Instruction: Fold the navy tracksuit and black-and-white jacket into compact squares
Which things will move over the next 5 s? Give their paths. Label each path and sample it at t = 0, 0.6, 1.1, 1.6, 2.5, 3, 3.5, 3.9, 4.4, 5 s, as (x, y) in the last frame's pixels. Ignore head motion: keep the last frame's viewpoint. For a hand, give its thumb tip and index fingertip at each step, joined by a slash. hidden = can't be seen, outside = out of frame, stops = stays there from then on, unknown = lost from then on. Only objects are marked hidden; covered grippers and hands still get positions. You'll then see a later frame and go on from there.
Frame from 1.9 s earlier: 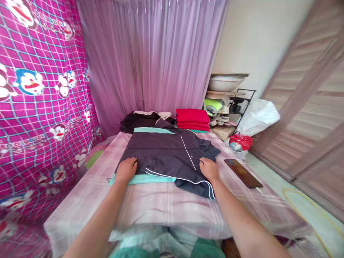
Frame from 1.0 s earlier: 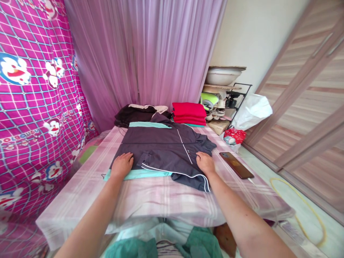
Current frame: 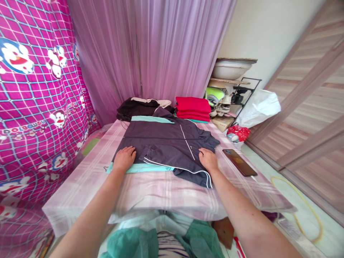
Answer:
left hand: (134, 152)/(135, 149) (134, 153)/(135, 149) (133, 153)/(135, 149) (133, 153)/(135, 150) (134, 153)/(134, 147) (137, 153)/(136, 146) (138, 154)/(137, 147) (138, 153)/(137, 147) (138, 149)/(136, 147) (143, 143)/(140, 138)
right hand: (201, 153)/(197, 150) (201, 153)/(198, 150) (201, 153)/(197, 150) (201, 153)/(197, 150) (187, 146)/(188, 142) (191, 146)/(196, 143) (192, 147)/(197, 144) (191, 146)/(196, 143) (182, 148)/(183, 144) unknown

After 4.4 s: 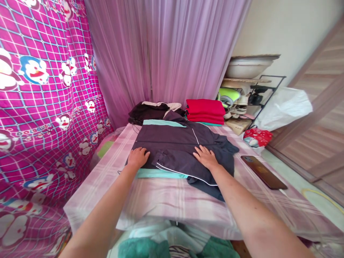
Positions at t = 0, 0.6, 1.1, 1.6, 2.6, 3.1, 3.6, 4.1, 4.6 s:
left hand: (149, 153)/(147, 150) (154, 146)/(151, 141) (146, 145)/(143, 140) (144, 147)/(142, 141) (145, 146)/(143, 141) (155, 149)/(155, 144) stops

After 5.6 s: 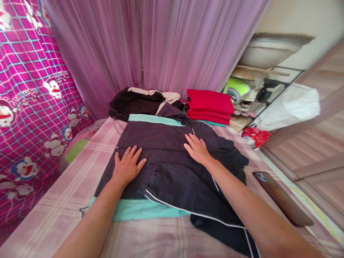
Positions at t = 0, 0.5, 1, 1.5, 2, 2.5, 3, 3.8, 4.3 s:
left hand: (144, 159)/(142, 149) (142, 159)/(141, 148) (142, 157)/(140, 147) (148, 161)/(146, 151) (133, 160)/(130, 150) (116, 158)/(113, 154) (116, 160)/(110, 163) (112, 158)/(109, 161) (112, 159)/(108, 162)
right hand: (184, 146)/(184, 138) (206, 155)/(206, 148) stops

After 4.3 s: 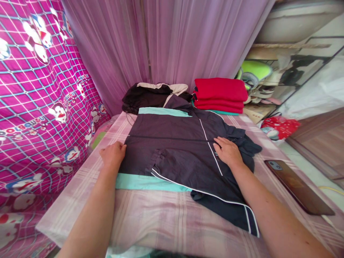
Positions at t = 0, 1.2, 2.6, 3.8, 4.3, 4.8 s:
left hand: (125, 145)/(122, 148) (155, 151)/(157, 144) (149, 149)/(151, 141) stops
right hand: (214, 143)/(213, 139) (215, 143)/(213, 139) (220, 142)/(214, 139) (247, 137)/(248, 139) (248, 143)/(249, 141) (242, 139)/(243, 141)

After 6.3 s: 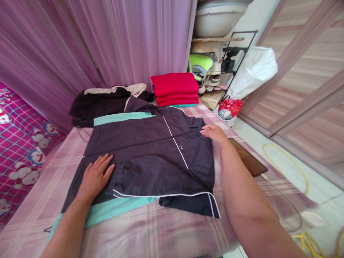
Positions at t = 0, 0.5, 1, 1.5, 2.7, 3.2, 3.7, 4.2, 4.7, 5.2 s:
right hand: (204, 129)/(201, 129) (210, 125)/(208, 125) (204, 128)/(204, 128) (205, 126)/(201, 123) (201, 131)/(200, 132) (204, 126)/(202, 127) (211, 126)/(207, 128) (202, 130)/(202, 133) (208, 136)/(207, 138) (208, 134)/(206, 137)

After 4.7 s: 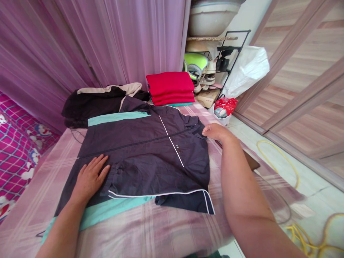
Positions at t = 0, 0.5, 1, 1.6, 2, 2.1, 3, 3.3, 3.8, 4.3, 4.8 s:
left hand: (106, 167)/(108, 157) (106, 166)/(107, 157) (106, 166)/(107, 157) (105, 167)/(107, 157) (106, 166)/(107, 157) (105, 166)/(107, 157) (106, 166)/(108, 157) (106, 166)/(108, 157) (106, 166)/(107, 157) (105, 166)/(107, 157) (135, 145)/(135, 142)
right hand: (204, 135)/(203, 137) (203, 133)/(201, 136) (202, 127)/(199, 128) (199, 132)/(197, 134) (198, 138)/(195, 138) (198, 139)/(196, 140) (199, 141)/(197, 139) (199, 134)/(198, 134) (205, 141)/(202, 137) (179, 135)/(174, 128) (176, 147)/(173, 149)

